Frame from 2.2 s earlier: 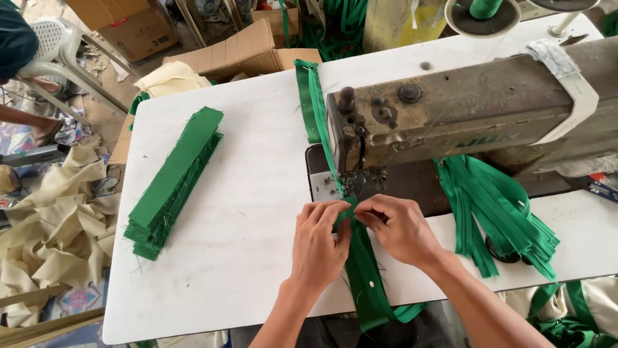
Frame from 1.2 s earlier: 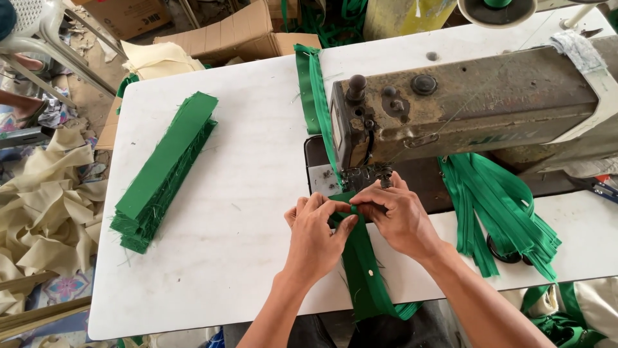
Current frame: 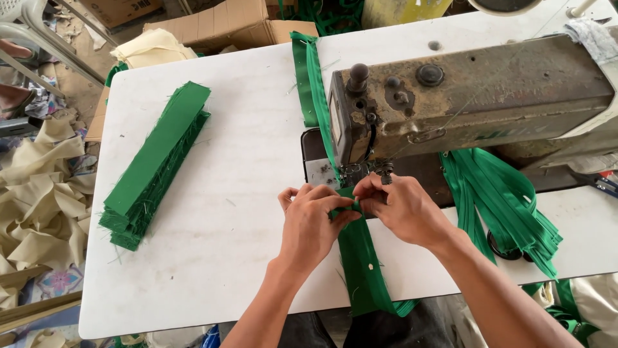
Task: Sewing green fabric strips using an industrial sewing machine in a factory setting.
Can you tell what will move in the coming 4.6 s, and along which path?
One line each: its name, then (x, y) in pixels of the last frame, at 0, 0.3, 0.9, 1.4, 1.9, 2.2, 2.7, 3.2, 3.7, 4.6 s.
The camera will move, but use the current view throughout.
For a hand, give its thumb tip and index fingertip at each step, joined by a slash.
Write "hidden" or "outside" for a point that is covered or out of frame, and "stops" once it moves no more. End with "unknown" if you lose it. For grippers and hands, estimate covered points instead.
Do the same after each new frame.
left hand: (356, 214)/(352, 206) (355, 215)/(354, 213) (350, 212)/(343, 197) (356, 220)/(348, 219) (355, 228)/(349, 217) (353, 228)/(348, 218) (343, 199)/(339, 192) (348, 201)/(352, 197) (337, 207)/(348, 209) (330, 212)/(348, 208)
right hand: (362, 208)/(353, 203) (366, 204)/(352, 201) (362, 199)/(360, 199) (360, 200)/(358, 204) (365, 198)/(357, 203) (369, 197)/(357, 203) (363, 228)/(359, 211) (365, 231)/(361, 212) (366, 230)/(360, 213) (368, 282)/(387, 283)

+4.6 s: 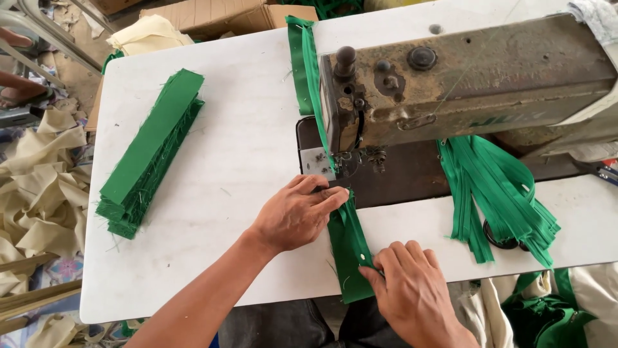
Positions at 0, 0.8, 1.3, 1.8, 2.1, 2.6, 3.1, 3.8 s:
green zipper: (361, 251) (356, 262) (353, 258) (353, 258) (354, 257) (350, 245) (347, 239) (345, 246)
dark green fabric strip: (344, 246) (339, 249) (336, 247) (337, 247) (339, 247) (335, 235) (332, 228) (330, 247)
left hand: (324, 202)/(342, 198) (332, 210)/(347, 199) (331, 212)/(346, 197) (324, 215)/(344, 197) (339, 245)/(343, 202) (342, 240)/(341, 185) (337, 224)/(338, 179) (337, 220)/(335, 175)
right hand: (362, 272)/(381, 272) (353, 235)/(351, 203) (346, 235)/(352, 207) (351, 231)/(362, 228) (350, 243)/(354, 214) (347, 227)/(349, 194) (345, 215)/(345, 181) (343, 215)/(345, 177)

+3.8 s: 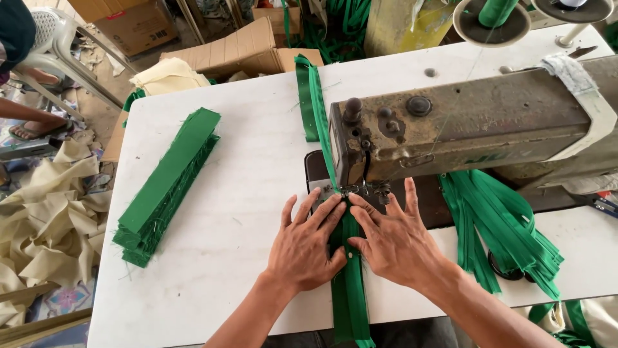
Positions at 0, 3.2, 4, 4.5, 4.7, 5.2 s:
green zipper: (353, 274) (360, 278) (362, 270) (360, 269) (361, 271) (361, 258)
dark green fabric strip: (339, 275) (345, 277) (345, 274) (344, 272) (345, 272) (351, 265)
left hand: (345, 248)/(343, 204) (355, 236)/(347, 210) (357, 246)/(350, 218) (355, 239)/(348, 212) (348, 234)/(348, 209) (343, 248)/(357, 234)
right hand: (351, 243)/(352, 206) (539, 218)/(578, 193) (539, 213)/(583, 191) unknown

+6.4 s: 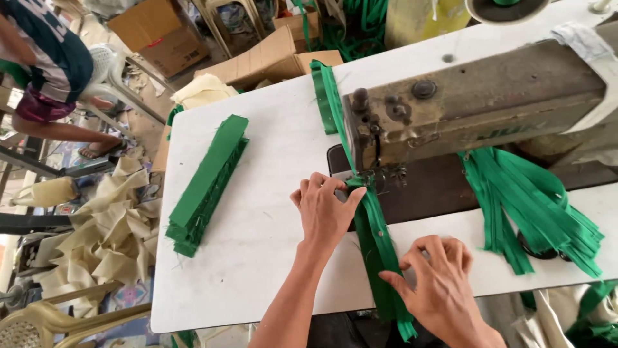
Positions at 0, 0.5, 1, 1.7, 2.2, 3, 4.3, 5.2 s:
green zipper: (384, 251) (388, 257) (381, 250) (372, 258) (375, 256) (378, 252) stops
dark green fabric strip: (369, 251) (370, 254) (371, 252) (386, 243) (385, 262) (369, 250) (367, 253) (363, 240)
left hand: (362, 190)/(345, 194) (359, 192)/(355, 198) (330, 229)/(327, 234) (358, 221)/(366, 221) (347, 228)/(374, 224) (362, 239)/(365, 200) (363, 229)/(363, 199) (364, 230)/(363, 198)
right hand: (384, 277)/(410, 274) (386, 268)/(404, 269) (382, 271)/(389, 263) (396, 271)/(379, 254) (385, 250)/(378, 230) (389, 252)/(380, 235) (386, 254)/(379, 232) (385, 241)/(379, 225)

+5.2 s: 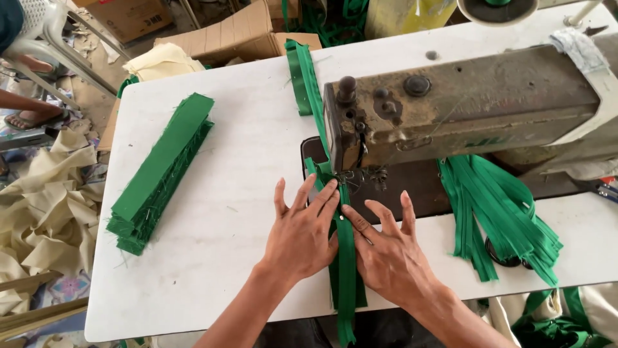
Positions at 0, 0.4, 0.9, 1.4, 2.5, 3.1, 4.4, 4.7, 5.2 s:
green zipper: (346, 253) (347, 254) (348, 248) (351, 246) (355, 243) (355, 245) (348, 227) (348, 234) (349, 236)
dark green fabric strip: (334, 242) (334, 237) (333, 228) (334, 221) (334, 213) (340, 221) (329, 213) stops
left hand: (335, 230)/(337, 196) (342, 237)/(338, 197) (341, 228)/(337, 189) (334, 214)/(330, 200) (339, 210)/(331, 199) (335, 204)/(338, 199) (318, 161)/(323, 171) (317, 159)/(319, 155) (343, 253)/(336, 212)
right hand: (356, 243)/(352, 226) (361, 244)/(359, 238) (358, 237)/(354, 224) (357, 235)/(350, 213) (541, 187)/(549, 168) (388, 227)/(384, 200) (366, 233)/(344, 229) (362, 236)/(345, 230) (360, 260)/(350, 254)

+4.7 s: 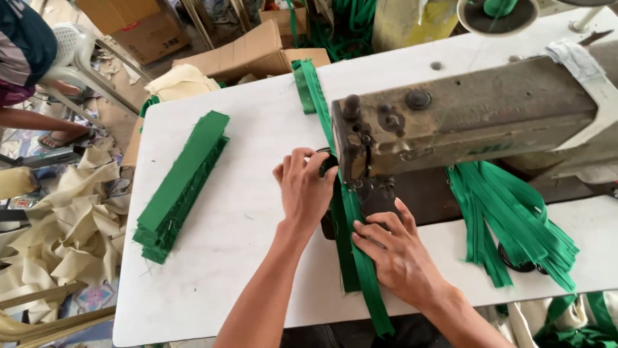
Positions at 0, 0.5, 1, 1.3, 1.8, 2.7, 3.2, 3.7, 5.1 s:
green zipper: (359, 242) (360, 243) (360, 238) (359, 239) (356, 220) (355, 209) (350, 193) (346, 196) (340, 178)
dark green fabric strip: (341, 222) (342, 225) (343, 227) (340, 224) (337, 204) (334, 188) (328, 172) (329, 174) (327, 169)
left hand: (327, 170)/(328, 166) (355, 260)/(347, 220) (356, 265)/(352, 215) (356, 262)/(351, 216) (353, 236)/(346, 193) (351, 229)/(348, 202) (348, 218)/(347, 198) (347, 218)/(347, 205) (349, 203)/(344, 202)
right hand: (373, 243)/(355, 238) (371, 267)/(361, 261) (373, 269)/(360, 266) (373, 269)/(358, 264) (375, 241)/(354, 237) (369, 231)/(356, 229) (360, 216)/(355, 218) (367, 210)/(359, 208) (362, 190)/(360, 194)

